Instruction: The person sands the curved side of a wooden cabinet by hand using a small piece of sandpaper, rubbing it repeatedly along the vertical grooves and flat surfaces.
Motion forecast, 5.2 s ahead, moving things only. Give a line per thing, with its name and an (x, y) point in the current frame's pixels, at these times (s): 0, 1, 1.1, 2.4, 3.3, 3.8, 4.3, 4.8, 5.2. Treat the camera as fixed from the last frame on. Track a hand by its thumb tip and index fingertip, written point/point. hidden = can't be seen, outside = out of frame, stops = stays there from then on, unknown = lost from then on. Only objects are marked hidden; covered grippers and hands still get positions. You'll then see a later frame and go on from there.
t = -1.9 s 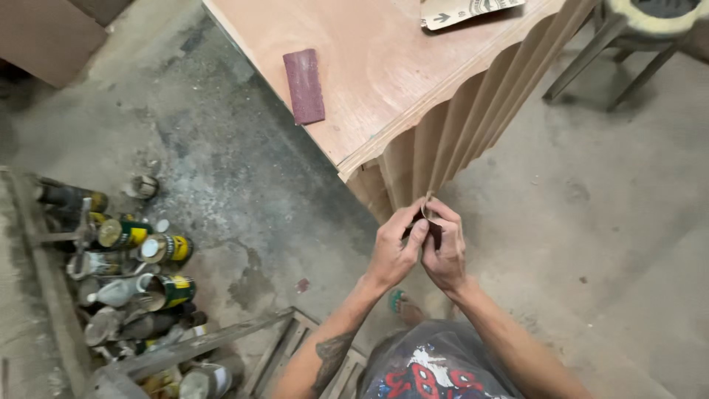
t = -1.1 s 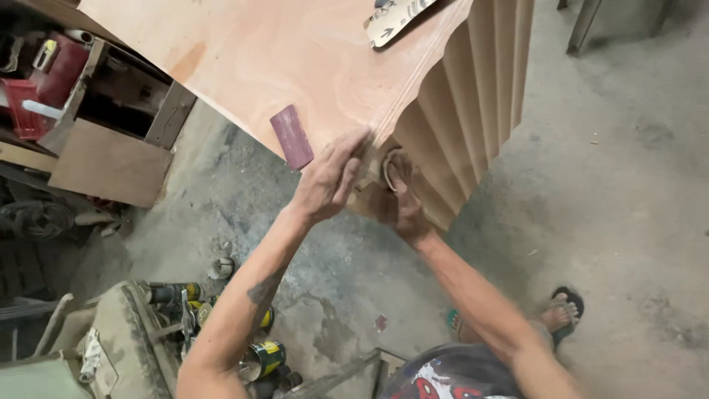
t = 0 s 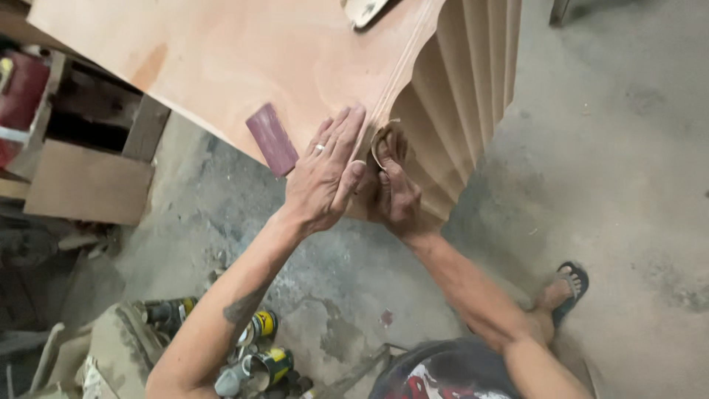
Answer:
folded maroon sandpaper with tan backing: (383, 144) (419, 192) (409, 194) (394, 156) (391, 155) (403, 180) (390, 152) (372, 121) (395, 146)
left hand: (366, 168)/(363, 112) (366, 168)/(368, 114) (365, 167)/(366, 114) (364, 168)/(364, 115) (358, 169)/(356, 113) (356, 169)/(354, 115) stops
right hand: (382, 171)/(378, 140) (418, 201)/(407, 197) (414, 201)/(402, 186) (389, 180)/(387, 160) (389, 185)/(385, 162) (403, 195)/(401, 169) (388, 177)/(382, 156) (366, 162)/(363, 137) (392, 175)/(389, 159)

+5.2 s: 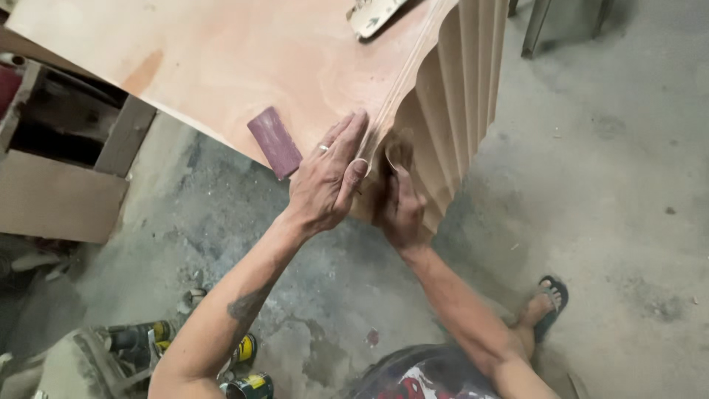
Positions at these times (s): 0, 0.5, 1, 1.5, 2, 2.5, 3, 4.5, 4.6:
folded maroon sandpaper with tan backing: (397, 152) (393, 156) (414, 198) (428, 210) (417, 202) (411, 180) (386, 138) (543, 222) (540, 231)
left hand: (364, 166)/(364, 114) (366, 165)/(364, 114) (370, 166)/(370, 116) (371, 164)/(369, 113) (368, 164)/(366, 113) (368, 165)/(368, 113) (365, 166)/(364, 116) (542, 247)/(528, 223) (549, 231)/(526, 211)
right hand: (394, 180)/(391, 165) (395, 191)/(392, 166) (413, 209)/(402, 192) (429, 212)/(432, 193) (419, 206)/(421, 184) (415, 199)/(419, 168) (384, 170)/(379, 153) (551, 210)/(548, 202) (545, 216)/(540, 212)

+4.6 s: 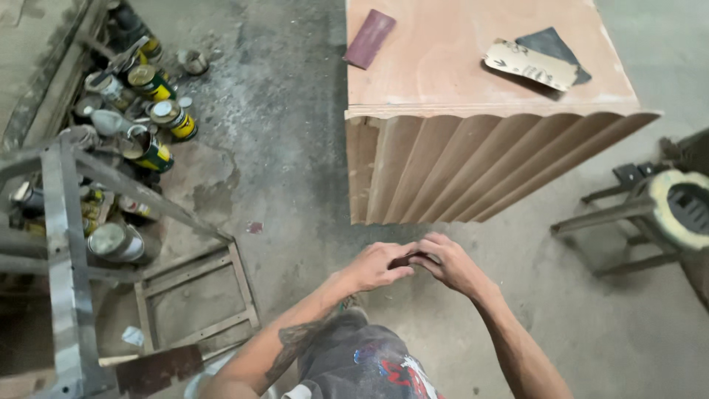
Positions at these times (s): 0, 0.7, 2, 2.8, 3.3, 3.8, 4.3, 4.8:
folded maroon sandpaper with tan backing: (403, 260) (409, 155) (428, 154) (427, 155) (433, 133) (428, 143) (428, 155) (427, 133)
left hand: (406, 263)/(413, 246) (418, 163)/(415, 142) (433, 168)/(421, 152) (434, 161)/(419, 152) (433, 143)/(422, 133) (435, 151)/(421, 138) (430, 165)/(419, 153) (426, 146)/(418, 133)
right hand: (415, 258)/(417, 254) (498, 72)/(497, 70) (480, 47)/(466, 45) (479, 50)/(466, 49) stops

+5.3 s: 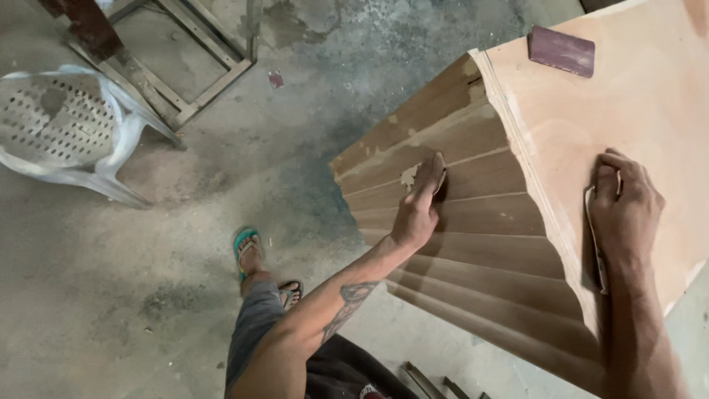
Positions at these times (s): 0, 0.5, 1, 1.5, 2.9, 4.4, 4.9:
folded maroon sandpaper with tan backing: (439, 176) (458, 168) (419, 186) (406, 188) (413, 186) (459, 170) (491, 156)
left hand: (420, 204)/(438, 161) (453, 188)/(463, 153) (416, 210)/(423, 197) (402, 180)/(402, 165) (403, 204)/(412, 166) (454, 192)/(472, 167) (478, 170)/(508, 140)

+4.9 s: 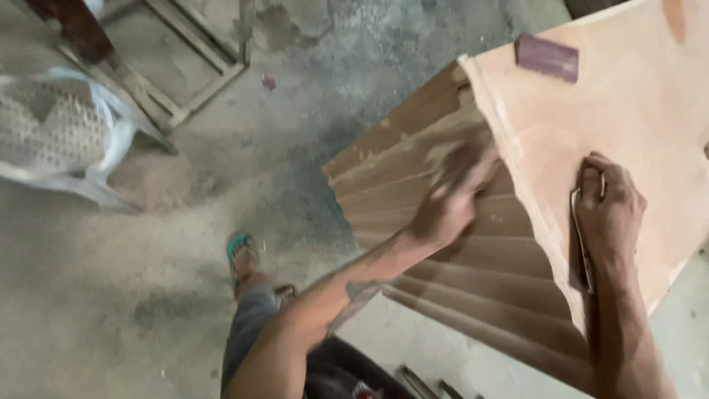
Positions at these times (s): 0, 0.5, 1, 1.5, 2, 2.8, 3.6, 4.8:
folded maroon sandpaper with tan backing: (479, 162) (508, 152) (449, 175) (486, 163) (476, 166) (454, 175) (367, 218) (168, 198)
left hand: (467, 175)/(495, 146) (488, 171)/(517, 139) (442, 198)/(456, 173) (473, 174)/(497, 145) (467, 177)/(486, 147) (446, 202)/(463, 170) (368, 223)/(368, 203) (171, 202)/(173, 197)
right hand: (593, 171)/(588, 159) (595, 172)/(588, 160) (599, 171)/(593, 157) (595, 173)/(589, 160) (588, 175)/(587, 161) (594, 172)/(589, 158) (596, 171)/(590, 169) (469, 151)/(449, 186)

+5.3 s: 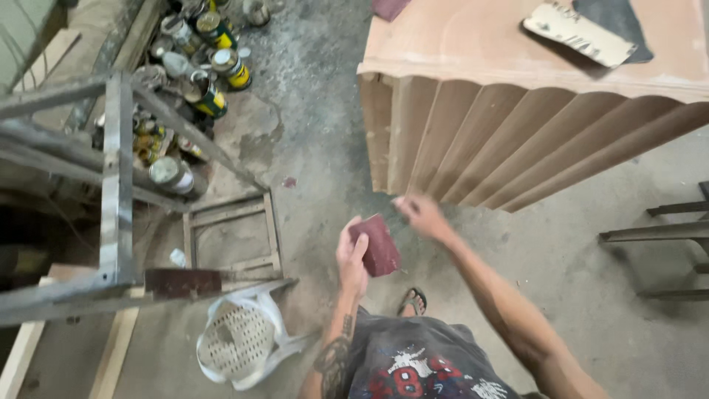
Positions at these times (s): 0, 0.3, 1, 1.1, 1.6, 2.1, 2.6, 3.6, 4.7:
folded maroon sandpaper with tan backing: (376, 246) (392, 205) (409, 142) (426, 136) (433, 123) (444, 106) (435, 116) (441, 99) (435, 105)
left hand: (371, 235)/(361, 218) (380, 184)/(379, 161) (385, 128)/(392, 118) (369, 94)/(379, 83) (406, 39)/(419, 35) (400, 44)/(415, 42) (396, 38)/(413, 37) (393, 38)/(413, 35) (392, 34)/(410, 30)
right hand: (395, 202)/(395, 204) (395, 190)/(387, 176) (402, 127)/(411, 132) (414, 117)/(425, 127) (423, 104)/(439, 120) (436, 84)/(445, 104) (432, 101)/(438, 114) (433, 77)/(441, 97) (431, 95)/(433, 103)

